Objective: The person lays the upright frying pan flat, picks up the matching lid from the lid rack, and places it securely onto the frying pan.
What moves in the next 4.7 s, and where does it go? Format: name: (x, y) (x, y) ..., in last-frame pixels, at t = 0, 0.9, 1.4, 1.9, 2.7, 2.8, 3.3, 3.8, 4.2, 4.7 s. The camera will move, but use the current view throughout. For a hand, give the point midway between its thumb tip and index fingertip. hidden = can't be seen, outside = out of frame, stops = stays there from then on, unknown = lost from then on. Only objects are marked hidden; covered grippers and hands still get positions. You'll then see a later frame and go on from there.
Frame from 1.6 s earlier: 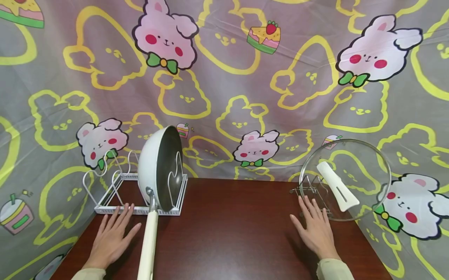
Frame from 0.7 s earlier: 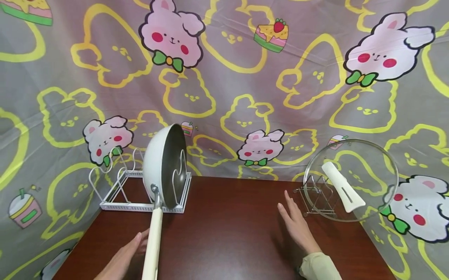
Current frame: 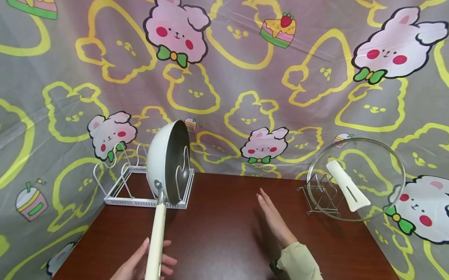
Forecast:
left hand: (159, 242) (166, 245) (166, 248) stops
right hand: (259, 194) (221, 195) (207, 196) (186, 203) (167, 207) (164, 207) (156, 203) (154, 201) (152, 206) (154, 208)

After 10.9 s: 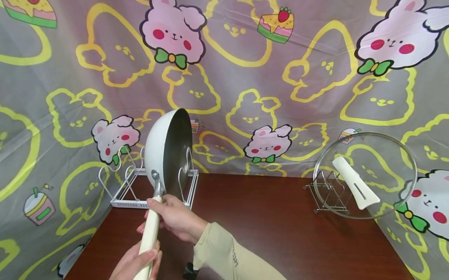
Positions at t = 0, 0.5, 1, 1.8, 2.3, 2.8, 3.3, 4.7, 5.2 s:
white frying pan with cream handle: (168, 155) (167, 153) (167, 150) (165, 148) (165, 146) (163, 142) (162, 137) (164, 126) (169, 127)
left hand: (156, 253) (153, 254) (151, 254) (148, 252) (148, 252) (145, 253) (144, 250) (145, 248) (147, 251)
right hand: (145, 204) (142, 204) (141, 202) (138, 201) (138, 199) (135, 197) (134, 194) (134, 188) (137, 189)

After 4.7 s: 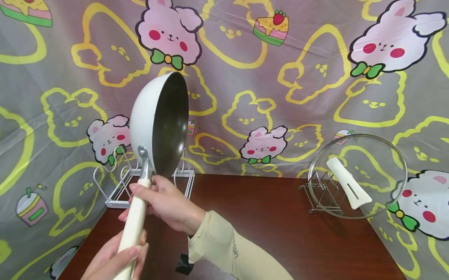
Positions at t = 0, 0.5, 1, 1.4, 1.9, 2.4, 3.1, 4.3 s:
white frying pan with cream handle: (160, 126) (165, 128) (171, 132) (177, 136) (179, 140) (182, 141) (186, 147) (189, 153)
left hand: (139, 248) (141, 251) (143, 253) (152, 257) (156, 261) (159, 260) (160, 262) (165, 261)
right hand: (129, 188) (132, 189) (135, 193) (141, 198) (145, 201) (149, 201) (153, 200) (158, 206)

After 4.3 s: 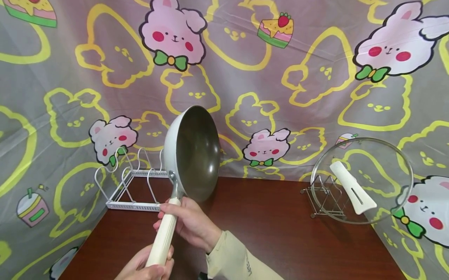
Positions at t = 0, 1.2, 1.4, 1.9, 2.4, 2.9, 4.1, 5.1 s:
white frying pan with cream handle: (192, 155) (195, 160) (195, 161) (197, 163) (198, 165) (198, 167) (201, 174) (203, 177)
left hand: (167, 265) (170, 265) (171, 264) (175, 264) (176, 265) (177, 265) (180, 267) (183, 267)
right hand: (160, 209) (164, 211) (165, 211) (167, 212) (169, 213) (170, 213) (174, 218) (176, 219)

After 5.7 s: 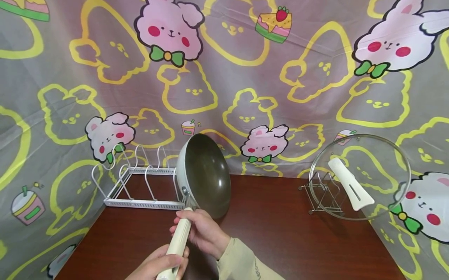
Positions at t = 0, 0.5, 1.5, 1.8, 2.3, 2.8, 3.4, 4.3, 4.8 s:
white frying pan with cream handle: (204, 177) (205, 177) (208, 178) (212, 180) (216, 180) (217, 180) (219, 181) (224, 183) (224, 184)
left hand: (185, 259) (192, 261) (184, 270) (186, 273) (190, 273) (191, 274) (191, 274) (193, 275) (194, 277)
right hand: (177, 216) (180, 216) (185, 216) (188, 216) (191, 214) (193, 214) (195, 215) (199, 218) (200, 220)

